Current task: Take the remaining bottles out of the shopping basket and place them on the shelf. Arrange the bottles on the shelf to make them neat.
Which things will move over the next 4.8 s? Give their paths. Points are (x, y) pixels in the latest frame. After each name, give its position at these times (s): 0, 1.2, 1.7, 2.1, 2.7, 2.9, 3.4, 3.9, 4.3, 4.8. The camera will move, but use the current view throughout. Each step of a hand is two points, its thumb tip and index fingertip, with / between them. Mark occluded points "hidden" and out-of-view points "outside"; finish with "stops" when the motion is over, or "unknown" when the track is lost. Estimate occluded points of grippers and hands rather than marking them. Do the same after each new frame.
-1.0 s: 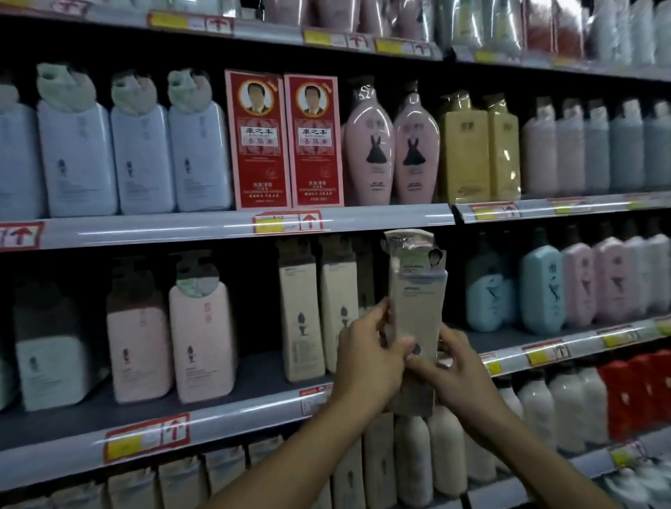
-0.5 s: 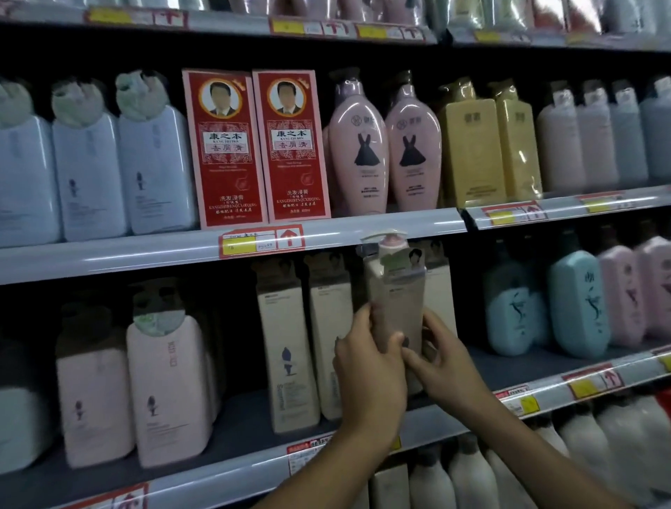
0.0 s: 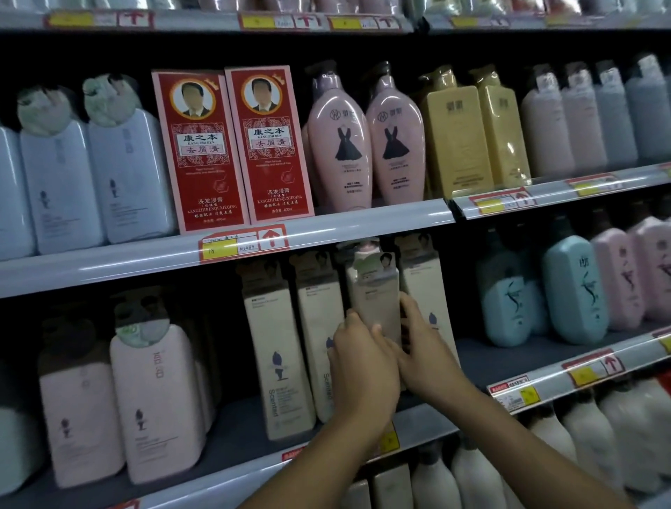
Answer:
tall beige rectangular pump bottle: (375, 320) (368, 324) (319, 410) hidden hidden hidden hidden hidden hidden hidden
left hand: (374, 321)/(375, 324) (369, 332)/(368, 322) outside outside outside outside outside outside outside outside
right hand: (375, 329)/(384, 294) (380, 343)/(387, 297) outside outside outside outside outside outside outside outside

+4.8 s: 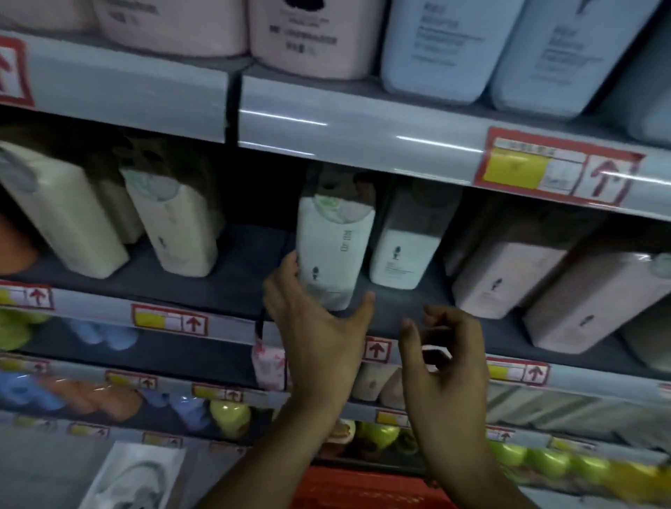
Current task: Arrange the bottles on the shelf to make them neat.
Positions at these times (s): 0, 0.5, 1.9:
pale mint pump bottle with round tag: (333, 241) (329, 232) (306, 253)
left hand: (371, 294)/(301, 252) (361, 279)/(310, 241) (156, 235)/(139, 207)
right hand: (409, 321)/(424, 312) (398, 308)/(418, 295) (166, 233)/(184, 206)

